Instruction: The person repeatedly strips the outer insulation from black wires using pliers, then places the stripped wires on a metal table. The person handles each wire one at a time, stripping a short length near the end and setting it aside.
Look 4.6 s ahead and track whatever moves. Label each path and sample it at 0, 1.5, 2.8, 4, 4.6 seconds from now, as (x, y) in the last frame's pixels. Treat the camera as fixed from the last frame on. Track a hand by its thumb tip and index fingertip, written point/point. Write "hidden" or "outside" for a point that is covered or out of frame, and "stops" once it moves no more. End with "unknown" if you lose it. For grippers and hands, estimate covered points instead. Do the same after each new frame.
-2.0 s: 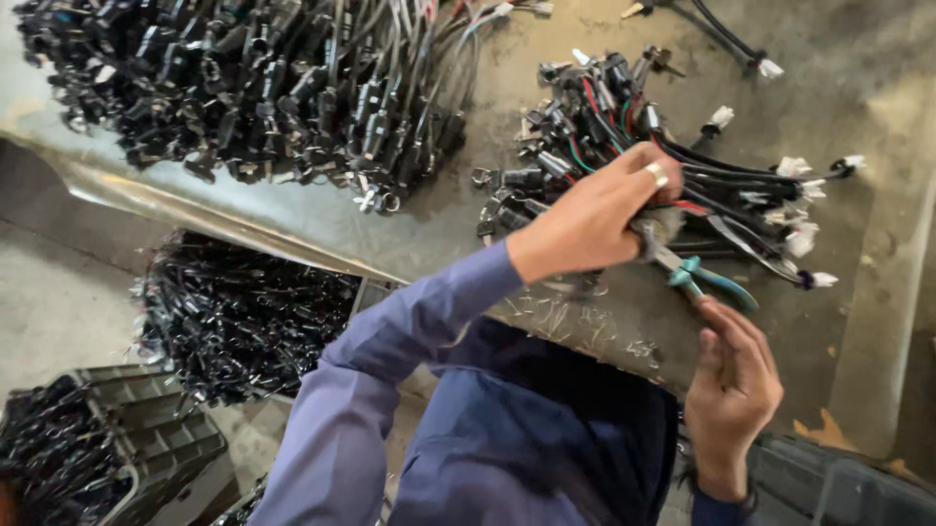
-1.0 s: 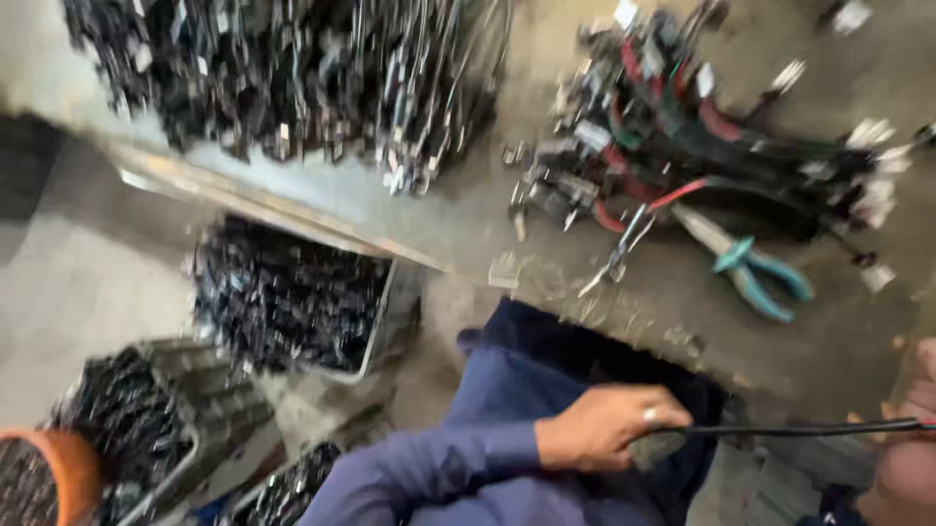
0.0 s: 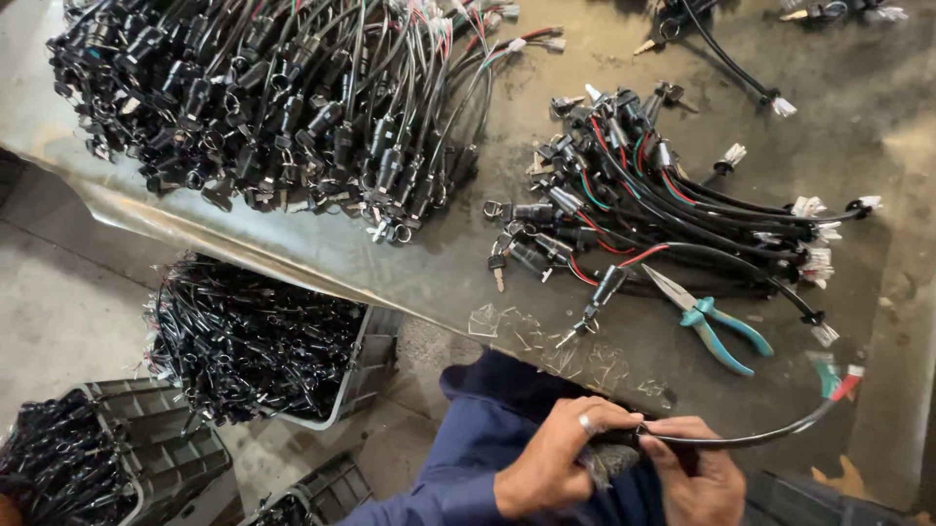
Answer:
teal-handled needle-nose pliers: (698, 311) (698, 311) (698, 311) (642, 476) (635, 478)
key switch with black cable: (717, 443) (673, 389) (686, 356) (659, 372) (657, 376)
left hand: (613, 459)/(630, 417) (611, 435)/(608, 411) (625, 435)/(612, 402) (599, 456)/(608, 417) (590, 449)/(586, 434)
right hand: (648, 439)/(655, 425) (617, 467)/(613, 425) (694, 370)/(729, 344) (644, 502)/(648, 454) (643, 505)/(634, 465)

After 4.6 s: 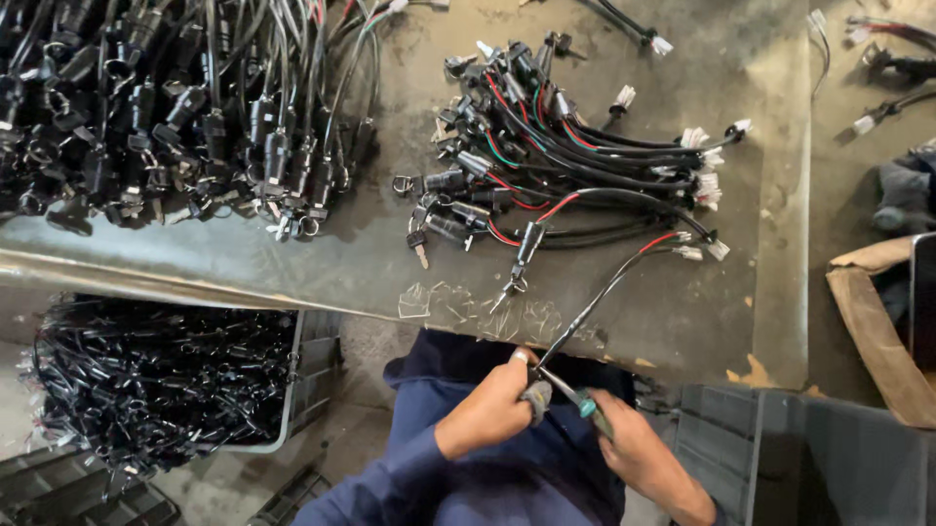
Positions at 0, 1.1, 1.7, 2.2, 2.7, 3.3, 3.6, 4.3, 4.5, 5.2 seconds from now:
teal-handled needle-nose pliers: (586, 406) (611, 422) (597, 410) (619, 295) (645, 256) stops
key switch with black cable: (589, 308) (633, 370) (580, 298) hidden hidden hidden hidden hidden hidden hidden
key switch with black cable: (604, 191) (604, 191) (604, 191) (598, 191) (669, 350) (688, 373) (648, 343) (661, 333) (637, 364) (652, 303)
left hand: (541, 392)/(535, 379) (587, 442)/(605, 402) (511, 396)/(518, 342) (527, 250)/(539, 198) (592, 399)/(595, 392) (583, 417)/(609, 388) (564, 387)/(572, 366) (562, 367)/(576, 316) (549, 353)/(556, 324) (566, 353)/(561, 320)
right hand: (598, 428)/(584, 395) (586, 417)/(587, 397) (584, 420)/(587, 397) (643, 332)/(636, 295) (826, 267)/(754, 268) (918, 311)/(898, 349) (734, 335)/(691, 330) (611, 357)/(606, 343) (593, 368)/(595, 355) (589, 367)/(594, 340)

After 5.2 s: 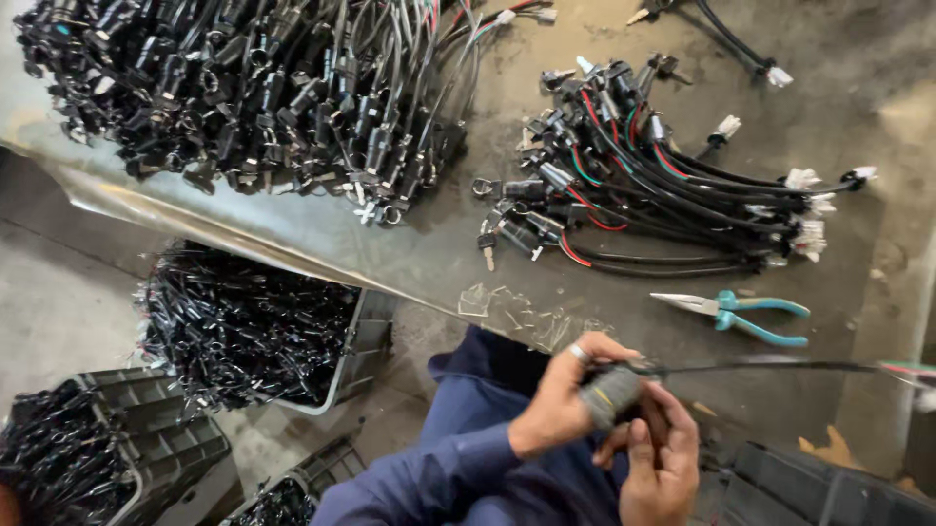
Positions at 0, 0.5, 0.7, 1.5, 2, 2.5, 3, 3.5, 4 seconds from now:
teal-handled needle-nose pliers: (725, 310) (725, 310) (725, 310) (742, 327) (667, 447) (650, 447) (651, 439) (621, 435) (600, 439)
key switch with black cable: (731, 365) (682, 354) (702, 371) (666, 310) (680, 337) (680, 396) (644, 326) stops
left hand: (627, 399)/(627, 363) (621, 408)/(627, 381) (636, 414)/(646, 396) (612, 369)/(612, 357) (590, 339)/(631, 355) (603, 409)/(627, 407) (611, 418)/(606, 403) (582, 411)/(576, 387) (561, 411)/(562, 389)
right hand: (648, 418)/(658, 391) (610, 451)/(617, 409) (646, 439)/(643, 418) (705, 342)/(754, 297) (644, 467)/(657, 420) (664, 460)/(660, 419) (674, 466)/(665, 419) (620, 454)/(614, 430) (606, 453)/(601, 429)

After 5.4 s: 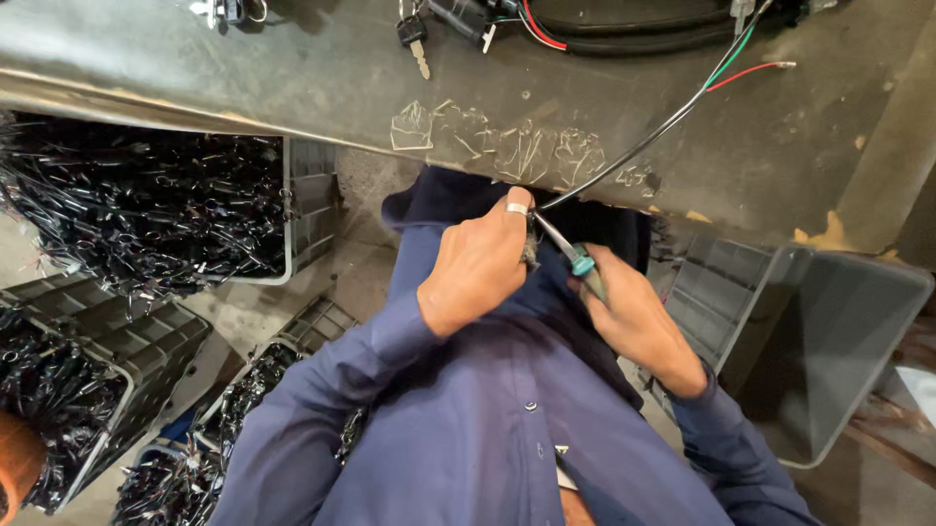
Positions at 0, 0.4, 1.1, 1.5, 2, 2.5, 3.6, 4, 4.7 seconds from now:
teal-handled needle-nose pliers: (581, 263) (574, 269) (698, 110) (734, 95) (751, 66) stops
key switch with black cable: hidden hidden hidden outside (713, 129) (738, 252) (745, 204) (755, 238) (739, 147)
left hand: (510, 245)/(519, 206) (528, 258)/(536, 209) outside outside (646, 226)/(649, 203) (647, 286)/(671, 265) (639, 260)/(641, 244) (630, 236)/(644, 204) (636, 223)/(638, 187)
right hand: (577, 284)/(583, 251) (569, 279)/(576, 253) (693, 163)/(725, 101) (738, 157)/(749, 123) (789, 67)/(811, 18) (882, 150)/(879, 131) (683, 231)/(680, 209) (681, 244)/(685, 224) (657, 232)/(645, 203)

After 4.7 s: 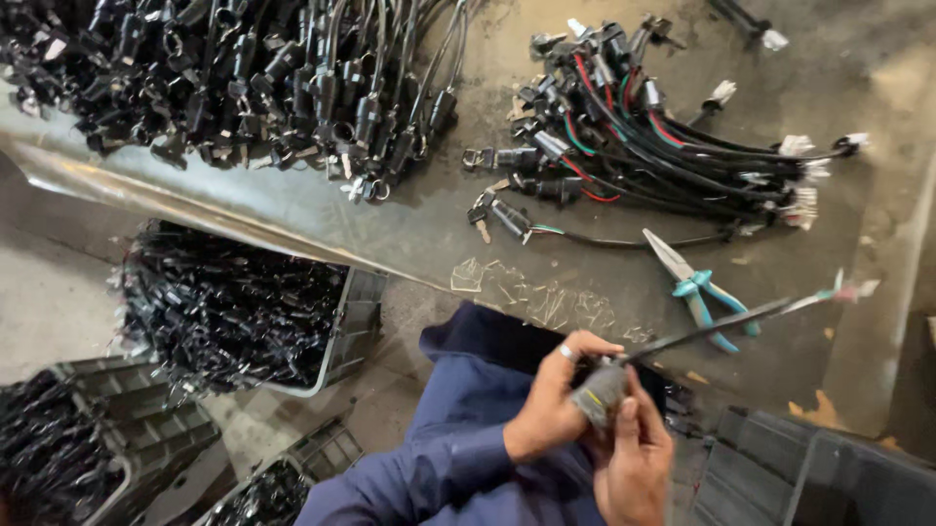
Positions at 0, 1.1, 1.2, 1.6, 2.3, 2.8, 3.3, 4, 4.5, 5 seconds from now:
teal-handled needle-nose pliers: (692, 285) (692, 285) (692, 285) (725, 363) (641, 422) (633, 412) (627, 404) (615, 412) (613, 415) (606, 410)
key switch with black cable: (695, 333) (737, 392) (737, 336) (650, 294) (679, 405) (633, 322) (641, 321) (650, 340) (655, 341) (647, 327)
left hand: (616, 381)/(617, 353) (647, 389)/(651, 366) (636, 389)/(626, 355) (574, 342)/(579, 333) (600, 400)/(616, 383) (581, 398)/(582, 358) (582, 388)/(577, 368) (561, 384)/(566, 354) (584, 399)/(585, 372) (576, 392)/(582, 346)
right hand: (638, 393)/(629, 367) (647, 403)/(649, 380) (668, 385)/(679, 358) (677, 387)/(699, 362) (641, 439)/(640, 397) (634, 430)/(633, 385) (651, 425)/(637, 383) (620, 427)/(625, 399) (616, 429)/(615, 396) (604, 433)/(610, 398)

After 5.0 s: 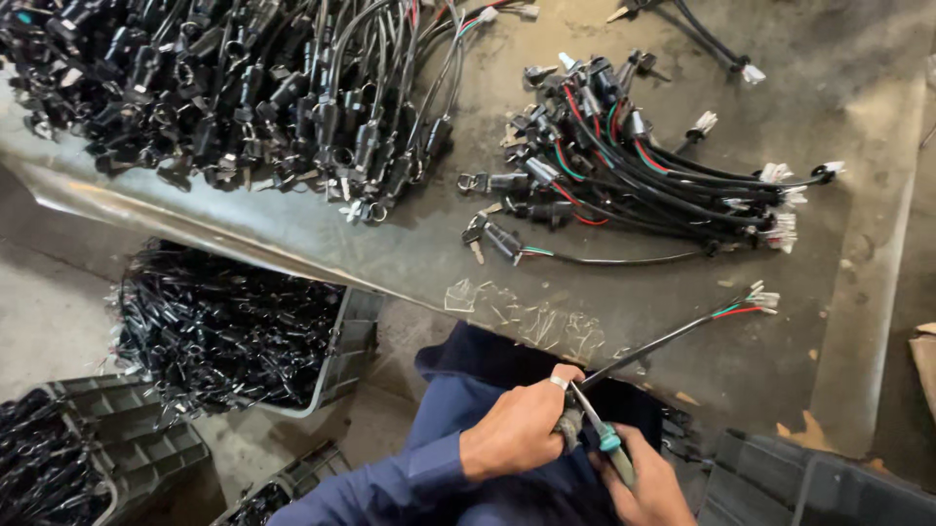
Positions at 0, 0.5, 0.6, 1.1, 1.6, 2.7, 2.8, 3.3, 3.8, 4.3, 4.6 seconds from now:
teal-handled needle-nose pliers: (605, 435) (671, 440) (679, 392) (674, 363) (703, 310) (688, 306) stops
key switch with black cable: (643, 351) (542, 269) (514, 246) (299, 73) (299, 73) (299, 73) (299, 73) (299, 73) (299, 73) (299, 73) hidden
key switch with black cable: hidden hidden hidden hidden (654, 114) (700, 416) (690, 381) (698, 420) (682, 429) (695, 435) (693, 411)
left hand: (573, 414)/(580, 368) (383, 243)/(371, 198) (316, 134)/(267, 50) (554, 180)/(588, 124) (566, 101)/(615, 61) (600, 452)/(615, 433) (602, 437)/(612, 426) (590, 416)/(604, 389) (594, 431)/(618, 392) (589, 443)/(630, 412) (608, 438)/(629, 404)
right hand: (603, 460)/(610, 424) (643, 431)/(654, 408) (661, 399)/(678, 368) (682, 387)/(694, 345) (704, 350)/(720, 319) (905, 393)/(880, 400) (786, 386)/(763, 391) (636, 434)/(633, 414) (625, 423)/(632, 411) (638, 425)/(643, 415) (614, 413)/(620, 410)

